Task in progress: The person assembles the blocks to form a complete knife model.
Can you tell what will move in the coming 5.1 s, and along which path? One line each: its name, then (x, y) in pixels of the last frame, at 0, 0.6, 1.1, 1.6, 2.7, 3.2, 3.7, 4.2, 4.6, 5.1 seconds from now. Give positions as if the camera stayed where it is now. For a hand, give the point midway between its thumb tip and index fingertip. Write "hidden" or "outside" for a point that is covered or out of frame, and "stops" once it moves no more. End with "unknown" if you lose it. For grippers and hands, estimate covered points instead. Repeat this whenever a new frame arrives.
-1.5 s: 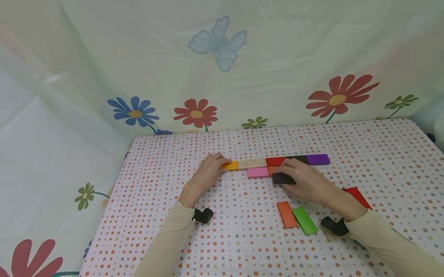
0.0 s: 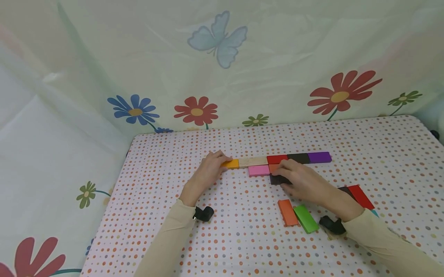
orange rectangular block: (288, 212) (288, 212) (277, 209) (278, 207) (258, 178) stops
right hand: (288, 182) (290, 211) (277, 213) (280, 211) (262, 181) (265, 180) (265, 180) (279, 187) (301, 218) (299, 220)

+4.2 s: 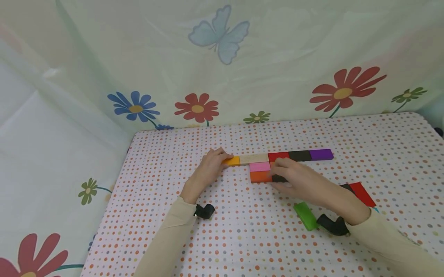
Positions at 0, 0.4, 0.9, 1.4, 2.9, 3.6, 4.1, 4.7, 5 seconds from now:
green rectangular block: (306, 215) (306, 214) (301, 215) (289, 205) (258, 187) (257, 189) (256, 189) (257, 189) (264, 187)
right hand: (281, 185) (302, 216) (300, 218) (291, 207) (266, 188) (267, 188) (267, 189) (266, 190) (276, 179)

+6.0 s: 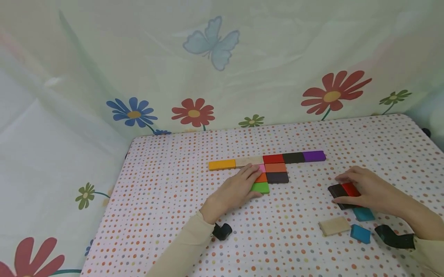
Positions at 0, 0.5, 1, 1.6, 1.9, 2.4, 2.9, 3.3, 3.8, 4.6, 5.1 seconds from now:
dark brown rectangular block: (341, 196) (342, 196) (336, 194) (306, 190) (285, 187) (279, 186) stops
right hand: (345, 192) (347, 194) (339, 192) (308, 193) (290, 189) (284, 187) (285, 189) (284, 190) (285, 189) (319, 171) (358, 192)

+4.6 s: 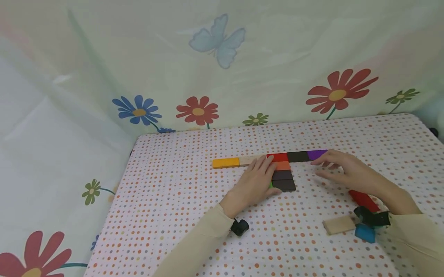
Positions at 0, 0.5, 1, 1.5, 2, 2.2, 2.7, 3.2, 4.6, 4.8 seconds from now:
red rectangular block: (364, 201) (364, 201) (362, 199) (324, 171) (303, 163) (300, 163) stops
right hand: (324, 170) (363, 192) (367, 196) (327, 175) (307, 165) (305, 166) (305, 167) (306, 167) (311, 195) (324, 215)

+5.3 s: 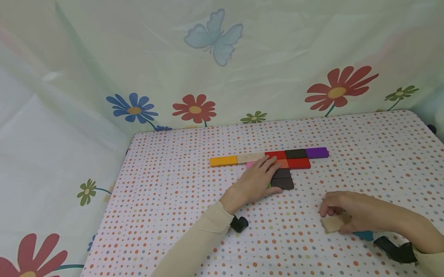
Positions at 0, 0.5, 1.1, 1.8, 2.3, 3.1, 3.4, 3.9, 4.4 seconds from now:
natural wood rectangular block: (336, 222) (325, 208) (306, 174) (300, 172) stops
small turquoise block: (374, 220) (374, 220) (374, 220) (374, 220) (374, 220) (374, 220) (374, 220) (379, 212) (356, 192)
right hand: (340, 227) (327, 212) (311, 176) (307, 174) (308, 175) (322, 181) (355, 203) (381, 214) (361, 197)

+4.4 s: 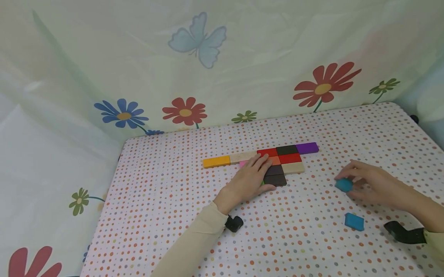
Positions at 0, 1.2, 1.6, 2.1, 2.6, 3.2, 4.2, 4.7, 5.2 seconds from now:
small turquoise block: (344, 185) (307, 155) stops
small blue block: (354, 222) (354, 222) (354, 222) (354, 222) (354, 222) (354, 222) (300, 177) (292, 178) (292, 179)
right hand: (350, 189) (314, 158) (313, 158) (315, 160) (316, 161) (350, 216) (306, 181) (298, 180) (298, 182)

